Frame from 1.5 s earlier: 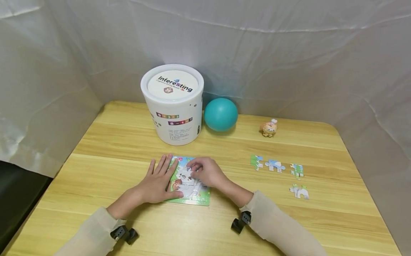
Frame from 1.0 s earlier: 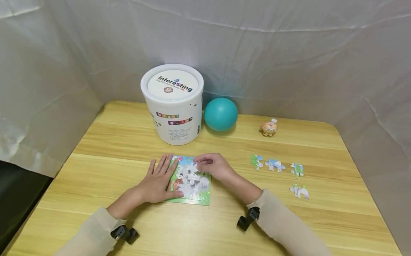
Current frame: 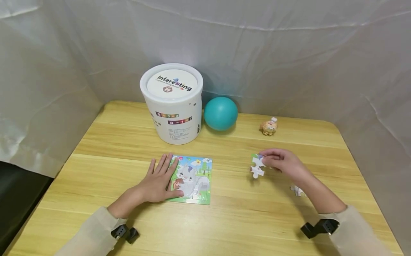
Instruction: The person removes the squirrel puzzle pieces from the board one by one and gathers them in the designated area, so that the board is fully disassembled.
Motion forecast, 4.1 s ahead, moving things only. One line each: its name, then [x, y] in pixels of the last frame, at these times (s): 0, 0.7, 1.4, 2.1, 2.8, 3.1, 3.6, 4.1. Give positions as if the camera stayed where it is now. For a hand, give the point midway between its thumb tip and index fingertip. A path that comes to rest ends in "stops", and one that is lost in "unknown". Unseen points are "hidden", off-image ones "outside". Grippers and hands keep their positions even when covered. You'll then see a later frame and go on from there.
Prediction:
puzzle piece with squirrel face: [258, 168] [279, 182] stops
right hand: [262, 157] [282, 171] [268, 166] [216, 164] [186, 168] [182, 170] [180, 173] [179, 174]

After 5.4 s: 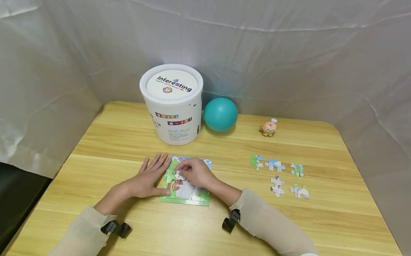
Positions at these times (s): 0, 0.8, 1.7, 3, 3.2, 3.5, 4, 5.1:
puzzle piece with green tree and squirrel cheek: [175, 176] [208, 168] [256, 180] [258, 182] stops
right hand: [179, 171] [212, 161] [259, 174] [217, 172] [210, 174] [204, 179] [200, 184] [199, 187]

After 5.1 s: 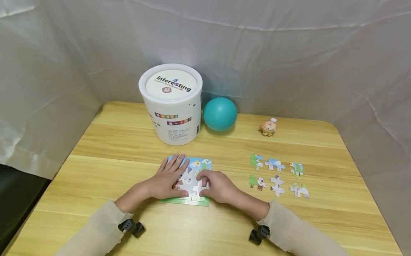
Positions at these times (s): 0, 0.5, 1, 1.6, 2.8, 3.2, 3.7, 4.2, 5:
corner puzzle piece with grass and tail: [199, 192] [199, 191] [199, 191] [218, 186] [305, 212] [310, 213] stops
right hand: [199, 187] [200, 190] [200, 188] [221, 177] [306, 201] [309, 203] [289, 188] [241, 178] [194, 180]

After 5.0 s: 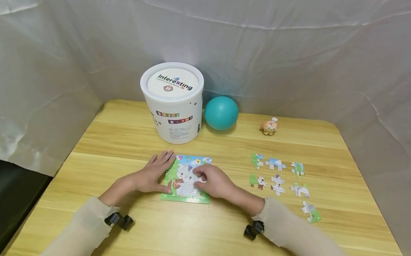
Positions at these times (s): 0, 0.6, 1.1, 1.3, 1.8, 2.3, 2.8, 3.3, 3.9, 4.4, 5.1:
puzzle piece with gray squirrel body: [186, 190] [184, 190] [185, 190] [184, 190] [186, 190] [196, 185] [227, 187] [258, 193] [283, 203] [285, 209] [285, 209]
right hand: [194, 178] [188, 184] [188, 187] [188, 187] [189, 186] [198, 179] [228, 182] [259, 188] [284, 199] [281, 195] [226, 178]

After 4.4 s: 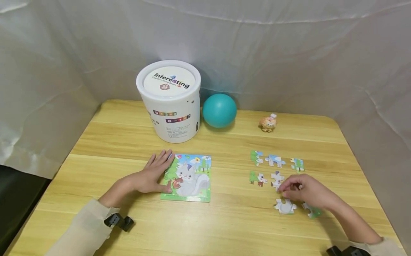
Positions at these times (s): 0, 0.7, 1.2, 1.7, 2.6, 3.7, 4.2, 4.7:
corner puzzle piece with tree trunk and acorn: [173, 187] [173, 187] [173, 187] [173, 187] [172, 187] [195, 185] [229, 183] hidden
right hand: [281, 192] [225, 176] [191, 175] [176, 181] [175, 181] [197, 175] [232, 175] unknown

